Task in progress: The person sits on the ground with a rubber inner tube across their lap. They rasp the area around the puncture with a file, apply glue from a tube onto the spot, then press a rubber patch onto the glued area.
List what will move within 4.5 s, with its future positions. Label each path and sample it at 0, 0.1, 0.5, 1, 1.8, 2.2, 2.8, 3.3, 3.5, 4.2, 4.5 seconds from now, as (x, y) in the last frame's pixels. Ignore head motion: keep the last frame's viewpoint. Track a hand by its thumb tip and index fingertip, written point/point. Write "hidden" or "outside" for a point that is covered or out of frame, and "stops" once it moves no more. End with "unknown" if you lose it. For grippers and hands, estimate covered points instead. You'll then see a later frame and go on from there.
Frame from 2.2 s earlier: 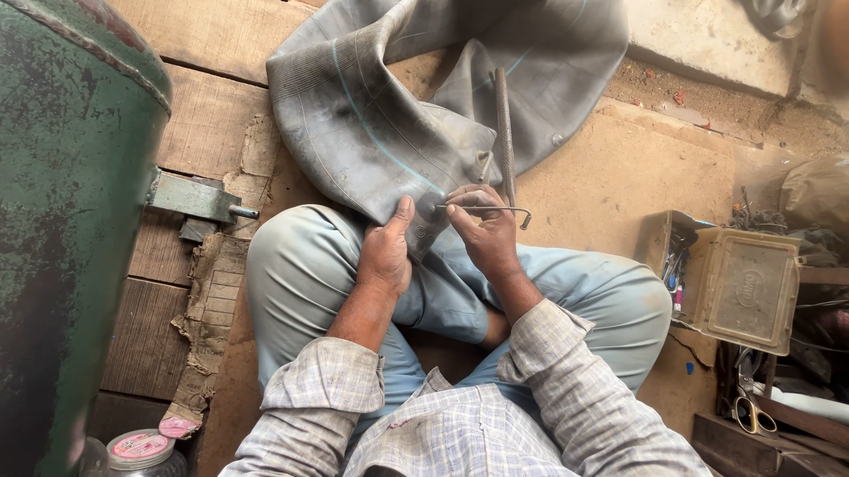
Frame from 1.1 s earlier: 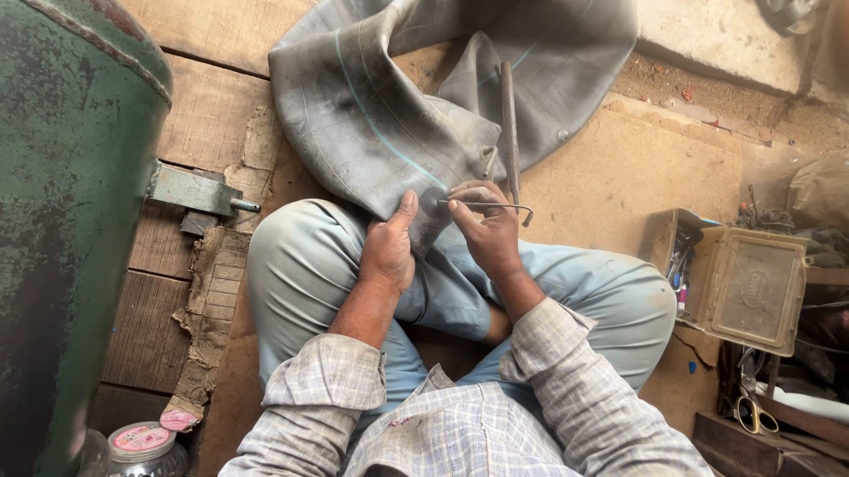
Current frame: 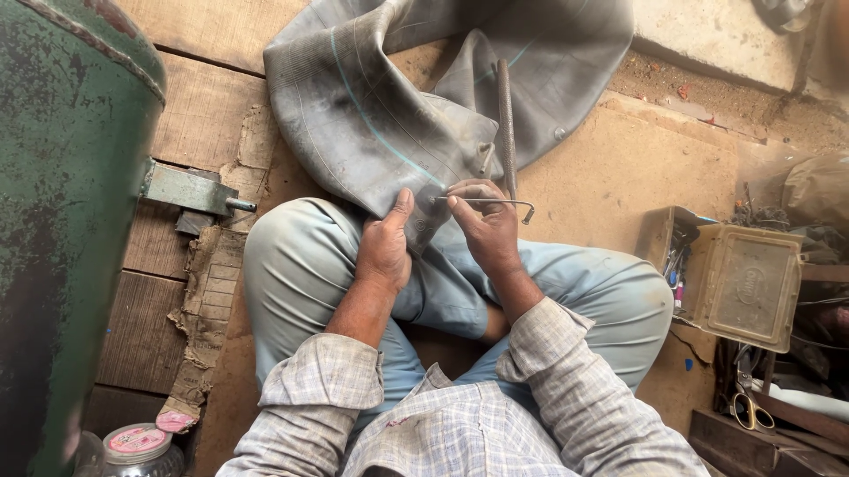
grey rubber inner tube: (417, 106) (417, 105) (417, 106) (417, 108) (417, 108) (417, 107) (418, 109) (418, 110) (417, 107) (443, 100) (468, 94)
thin hooked metal rod: (487, 200) (487, 199) (492, 199) (486, 202) (495, 198) (503, 209) (492, 214) (502, 212) (558, 211) (772, 305) hidden
left hand: (403, 190)/(416, 187) (403, 191)/(417, 189) (403, 190)/(418, 190) (403, 192)/(417, 190) (404, 193)/(416, 189) (403, 192)/(416, 189) (402, 192)/(418, 191) (404, 192)/(417, 189) (403, 192)/(416, 188) (410, 195)/(422, 199) (425, 191)/(430, 178)
right hand: (451, 200)/(449, 198) (452, 200)/(449, 199) (456, 199)/(456, 195) (451, 201)/(450, 200) (457, 199)/(456, 198) (467, 206)/(467, 201) (455, 213)/(456, 207) (464, 213)/(463, 209) (519, 209)/(518, 200) (740, 303)/(751, 296) (721, 294)/(719, 290)

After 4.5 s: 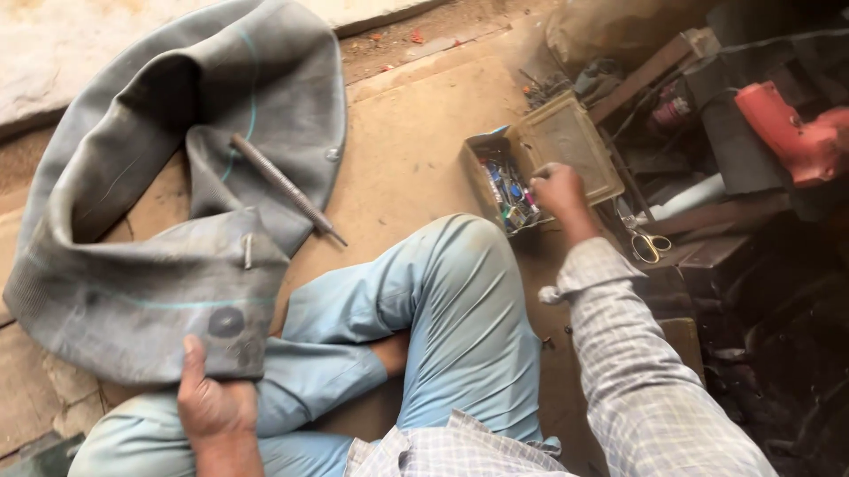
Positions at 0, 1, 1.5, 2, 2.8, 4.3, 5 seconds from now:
grey rubber inner tube: (166, 225) (160, 237) (174, 238) (192, 226) stops
white and red glue tube: hidden (490, 183) (488, 165) (344, 226) (302, 259) (301, 270) (292, 276)
left hand: (187, 340)/(199, 314) (180, 341)/(192, 315) (188, 339)/(220, 317) (223, 314)/(236, 307) (290, 310)/(265, 296) (258, 311)/(272, 325) (256, 333)/(243, 330)
right hand: (533, 180)/(532, 177) (492, 175)/(495, 195) (495, 172)/(496, 180) (339, 240)/(335, 242) (312, 248)/(306, 260) (306, 262)/(300, 265) (300, 267)/(294, 272)

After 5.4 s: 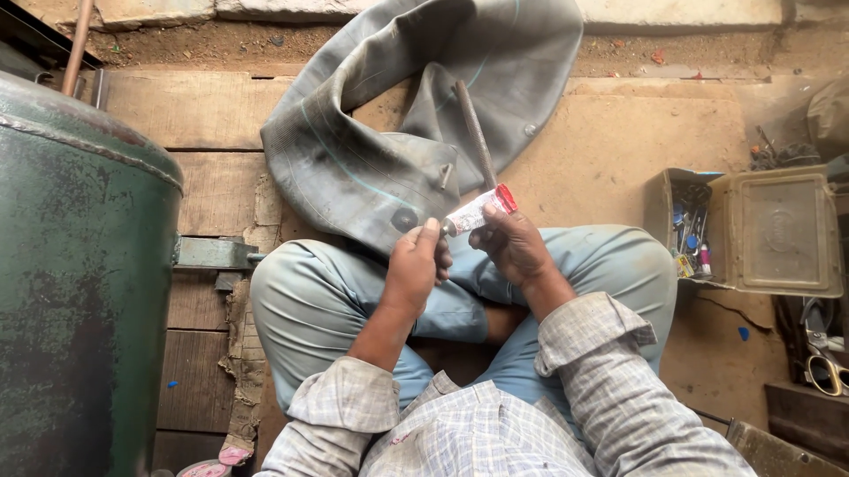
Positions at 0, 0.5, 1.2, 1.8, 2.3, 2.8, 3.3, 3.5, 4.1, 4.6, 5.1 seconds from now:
white and red glue tube: (479, 211) (473, 208) (423, 193) (427, 192) (432, 201) (422, 204) (424, 197) (426, 197) (427, 200) (423, 203) (459, 187)
left hand: (432, 220)/(444, 245) (305, 178)/(319, 190) (301, 179)/(314, 192) (304, 180)/(316, 189) (304, 179)/(315, 190) (305, 180)/(316, 191) (304, 181)/(316, 192) (305, 181)/(317, 192) (304, 181)/(315, 194) (304, 182)/(315, 193) (325, 184)/(329, 192)
right hand: (489, 205)/(479, 210) (482, 203)/(473, 205) (422, 192)/(423, 184) (427, 189)/(430, 181) (435, 201)/(436, 191) (419, 205)/(421, 196) (423, 196)/(426, 185) (426, 196)/(428, 187) (427, 198)/(429, 184) (424, 201)/(425, 193) (471, 184)/(460, 180)

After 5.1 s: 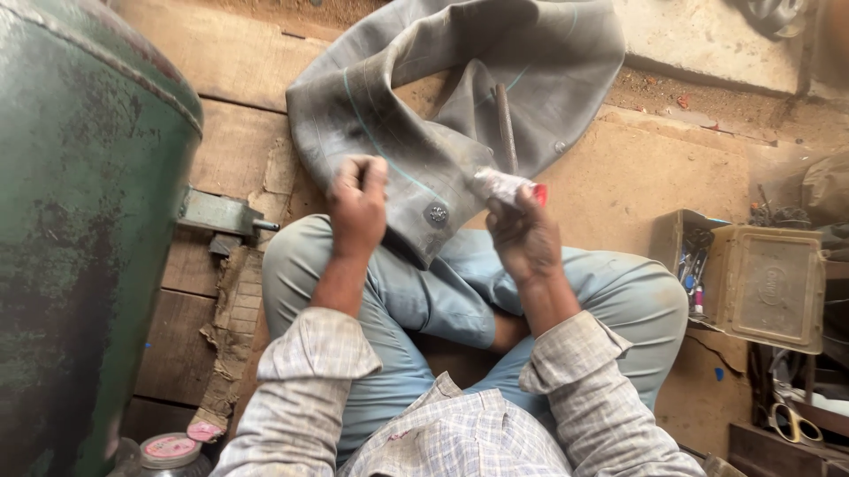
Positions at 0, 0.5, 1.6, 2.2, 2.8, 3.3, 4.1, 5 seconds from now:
white and red glue tube: (508, 188) (499, 198) (492, 204) (492, 202) (458, 214) (454, 210) (466, 224) (464, 208)
left hand: (375, 159)/(375, 168) (447, 194)/(452, 196) (457, 186)/(444, 196) (452, 189)/(442, 198) (431, 175)/(429, 176) (443, 149)/(437, 165) (454, 156)/(460, 170) (464, 169)/(460, 168)
right hand: (523, 187)/(510, 181) (514, 195)/(496, 191) (507, 202)/(489, 198) (509, 199)/(491, 194) (472, 228)/(461, 224) (461, 227)/(450, 219) (477, 237)/(455, 229) (462, 220)/(471, 190)

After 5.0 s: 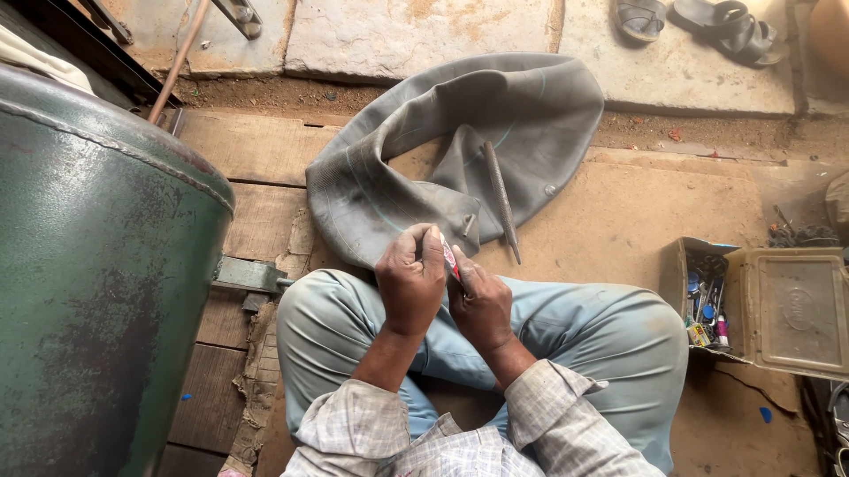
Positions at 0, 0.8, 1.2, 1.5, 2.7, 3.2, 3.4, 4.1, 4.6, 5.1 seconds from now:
left hand: (433, 230)/(432, 229) (417, 227)/(438, 229) (431, 243)/(433, 230) (428, 246)/(429, 237) (415, 238)/(411, 242) (324, 194)/(326, 211) (320, 192)/(311, 216) (414, 238)/(412, 231) (425, 240)/(427, 238) (430, 240)/(425, 242)
right hand: (450, 272)/(455, 245) (460, 269)/(459, 240) (451, 274)/(449, 247) (451, 281)/(444, 256) (455, 276)/(450, 254) (456, 273)/(452, 255) (457, 273)/(454, 256) (452, 275)/(448, 259) (448, 283)/(439, 274) (450, 278)/(445, 258)

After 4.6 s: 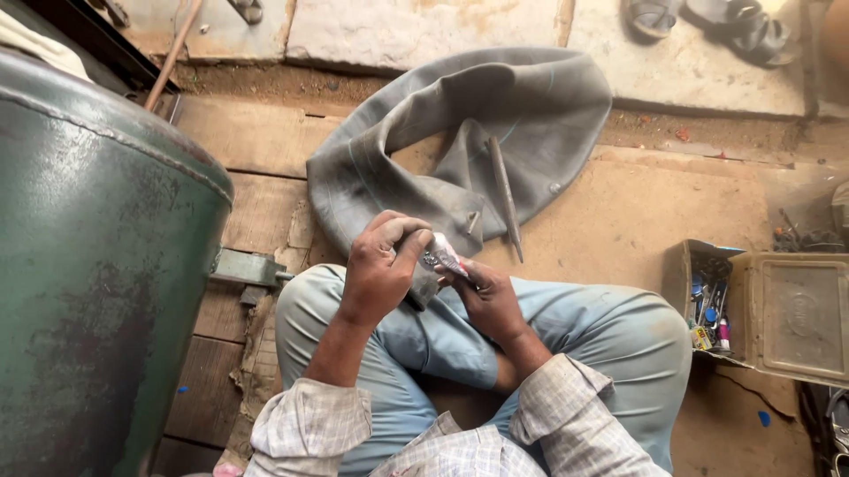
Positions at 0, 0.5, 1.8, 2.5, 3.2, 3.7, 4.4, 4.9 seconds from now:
white and red glue tube: (451, 260) (450, 258) (452, 265) (451, 270) (455, 263) (461, 259) (538, 222) (536, 239)
left hand: (428, 233)/(430, 230) (433, 233)/(428, 235) (427, 263)/(420, 255) (421, 274)/(413, 272) (348, 226)/(347, 212) (285, 181)/(273, 182) (409, 280)/(374, 266) (412, 248)/(432, 247)
right hand: (449, 277)/(439, 268) (450, 272)/(446, 252) (453, 281)/(447, 263) (456, 279)/(445, 257) (458, 276)/(451, 256) (463, 272)/(456, 256) (562, 217)/(554, 223) (534, 235)/(513, 227)

